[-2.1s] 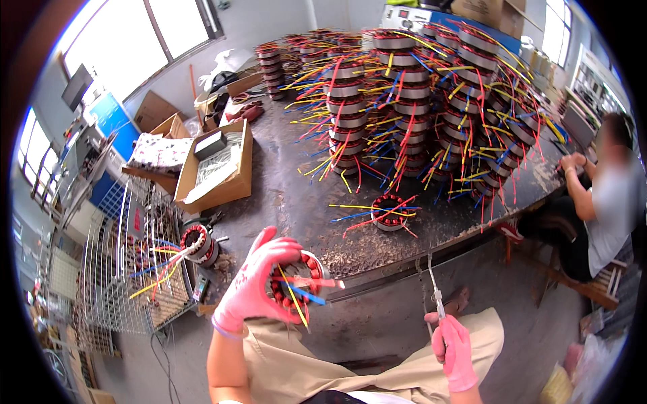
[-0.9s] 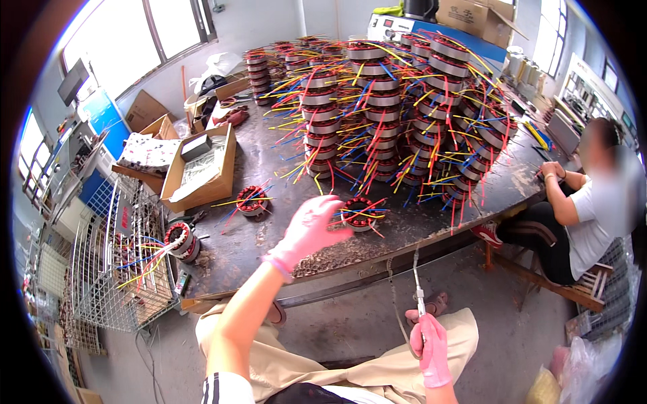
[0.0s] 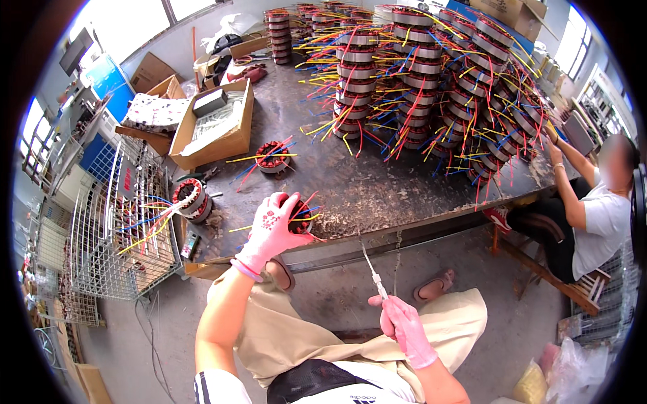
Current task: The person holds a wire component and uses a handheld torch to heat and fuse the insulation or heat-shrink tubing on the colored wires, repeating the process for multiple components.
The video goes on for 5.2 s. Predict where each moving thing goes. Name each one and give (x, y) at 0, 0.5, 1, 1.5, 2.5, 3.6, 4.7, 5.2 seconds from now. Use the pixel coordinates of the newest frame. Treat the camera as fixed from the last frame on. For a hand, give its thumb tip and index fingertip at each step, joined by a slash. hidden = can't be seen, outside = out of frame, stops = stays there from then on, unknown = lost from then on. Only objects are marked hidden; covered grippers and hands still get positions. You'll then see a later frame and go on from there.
handheld gas torch: (379, 284) (389, 285) (390, 285) (391, 284) (392, 288) (395, 288) (359, 298) (359, 297)
left hand: (306, 238)/(297, 195) (325, 218)/(316, 212) (319, 222)/(322, 216) (314, 252)/(318, 242) (263, 240)/(269, 253) (279, 242)/(291, 220) (301, 249)/(297, 197) (302, 247)/(300, 196)

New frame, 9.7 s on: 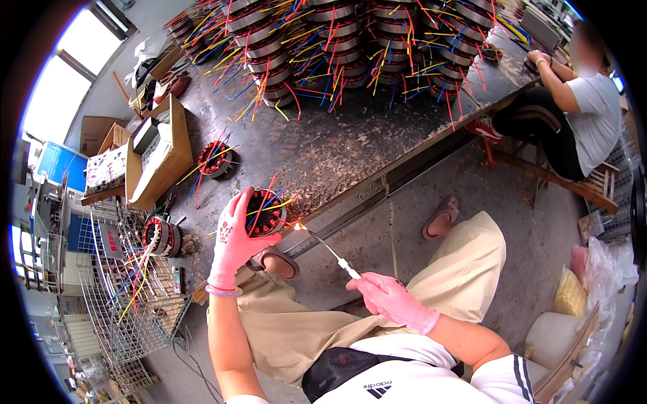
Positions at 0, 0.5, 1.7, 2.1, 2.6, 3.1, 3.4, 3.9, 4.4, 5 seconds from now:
left hand: (275, 239)/(249, 188) (273, 238)/(248, 187) (273, 238)/(249, 188) (274, 238)/(249, 188) (274, 244)/(264, 192) (275, 243)/(262, 192) stops

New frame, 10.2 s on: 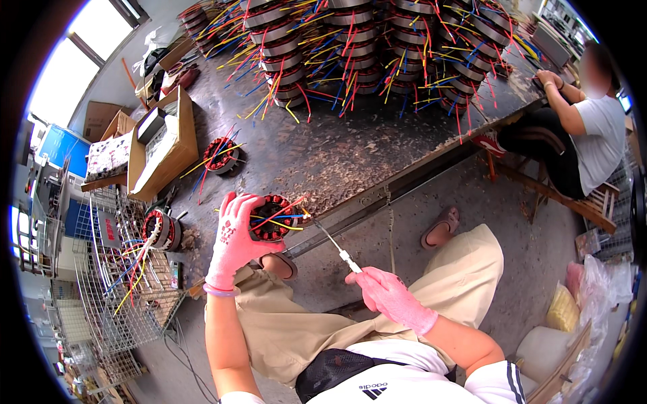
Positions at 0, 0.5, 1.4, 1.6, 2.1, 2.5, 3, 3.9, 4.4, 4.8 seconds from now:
handheld gas torch: (349, 261) (348, 261) (347, 261) (347, 261) (348, 260) (347, 260) (347, 259) (355, 258) (392, 248) (387, 248)
right hand: (358, 277)/(349, 286) (358, 275)/(347, 283) (357, 278)/(348, 286) (357, 278)/(348, 285) (357, 277)/(348, 285) (357, 276)/(348, 285) (356, 277)/(347, 285) (365, 272)/(352, 281) (401, 249)/(385, 267) (394, 254)/(382, 272)

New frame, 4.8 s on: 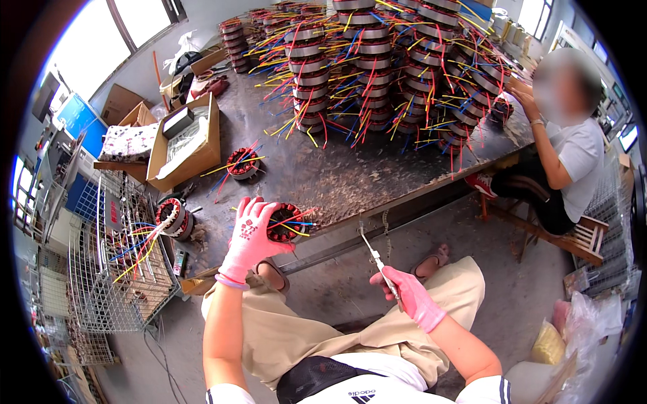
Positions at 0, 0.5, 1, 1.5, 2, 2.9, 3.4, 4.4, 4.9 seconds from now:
handheld gas torch: (379, 263) (359, 264) (352, 268) stops
right hand: (385, 268)/(373, 285) (364, 276)/(353, 284) (360, 281)/(347, 287) stops

